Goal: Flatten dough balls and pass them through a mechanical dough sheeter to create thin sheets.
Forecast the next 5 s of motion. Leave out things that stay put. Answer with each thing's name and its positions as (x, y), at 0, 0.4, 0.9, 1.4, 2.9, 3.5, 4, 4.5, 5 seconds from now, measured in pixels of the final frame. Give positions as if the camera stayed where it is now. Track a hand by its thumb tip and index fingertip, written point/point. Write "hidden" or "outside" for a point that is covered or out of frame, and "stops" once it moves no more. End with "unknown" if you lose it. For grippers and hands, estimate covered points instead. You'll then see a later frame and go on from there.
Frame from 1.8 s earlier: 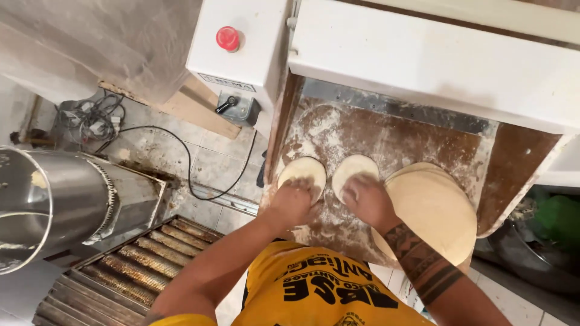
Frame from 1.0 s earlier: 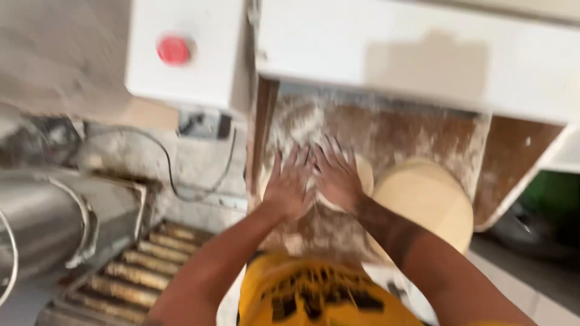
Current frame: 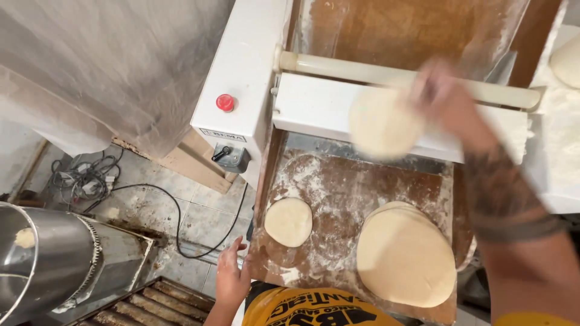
pale dough round: (384, 122) (403, 21) (388, 93) (377, 145) outside (412, 46) (375, 152) (373, 188) (415, 250)
left hand: (249, 255)/(242, 237) (287, 246)/(288, 236) (354, 155)/(344, 154) (354, 151)/(346, 157) (403, 27)/(394, 9) (389, 64)/(395, 55) (344, 145)/(354, 144) (349, 182)/(345, 185) (383, 222)/(379, 223)
right hand: (411, 91)/(414, 94) (375, 152)/(372, 162) (399, 155)/(394, 156) (377, 173)/(377, 177) (450, 2)/outside (441, 58)/(444, 41) (428, 143)/(414, 134) (397, 220)/(407, 199) (457, 266)/(469, 247)

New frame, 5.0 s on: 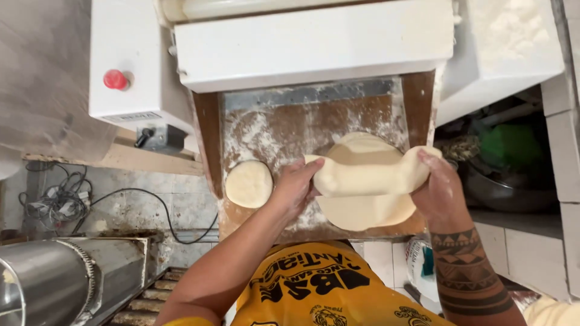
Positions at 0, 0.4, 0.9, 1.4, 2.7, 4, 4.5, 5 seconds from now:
pale dough round: (248, 184) (248, 184) (253, 186) (251, 15) hidden outside outside outside
left hand: (322, 160)/(323, 162) (332, 216)/(333, 214) (252, 181)/(243, 164) (230, 19)/(226, 1) (278, 88)/(274, 93) outside outside (270, 45)/(289, 48)
right hand: (413, 180)/(421, 159) (425, 205)/(414, 203) (376, 205)/(375, 201) (343, 184)/(340, 181) (312, 85)/(306, 91) outside outside outside/(316, 6)

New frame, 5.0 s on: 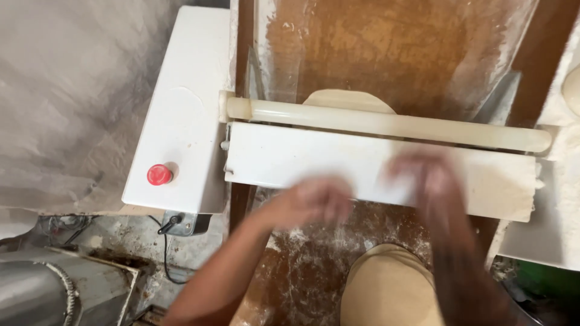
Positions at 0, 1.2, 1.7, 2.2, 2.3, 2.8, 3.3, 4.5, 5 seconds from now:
pale dough round: (349, 103) (364, 289) outside (398, 310) stops
left hand: (333, 187)/(350, 187) (315, 276)/(315, 275) outside outside outside outside outside outside outside
right hand: (423, 162)/(394, 165) (428, 290)/(419, 287) outside outside outside outside outside outside outside

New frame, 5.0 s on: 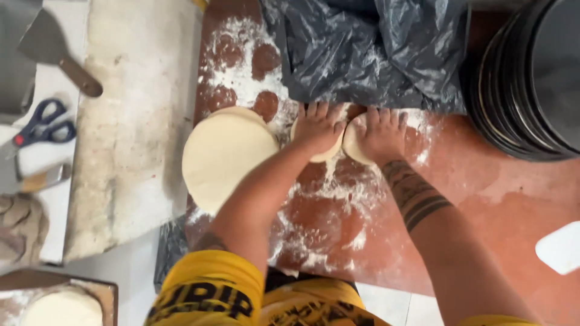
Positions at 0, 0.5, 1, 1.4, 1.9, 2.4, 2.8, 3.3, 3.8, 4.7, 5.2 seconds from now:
small dough ball: (317, 138) (307, 224) outside outside outside outside outside outside outside outside outside
small dough ball: (370, 139) (367, 222) outside outside outside outside outside outside outside outside outside
left hand: (343, 130)/(337, 111) (307, 231)/(299, 208) outside outside outside outside outside outside outside outside outside
right hand: (357, 132)/(372, 110) (372, 220)/(381, 201) unknown

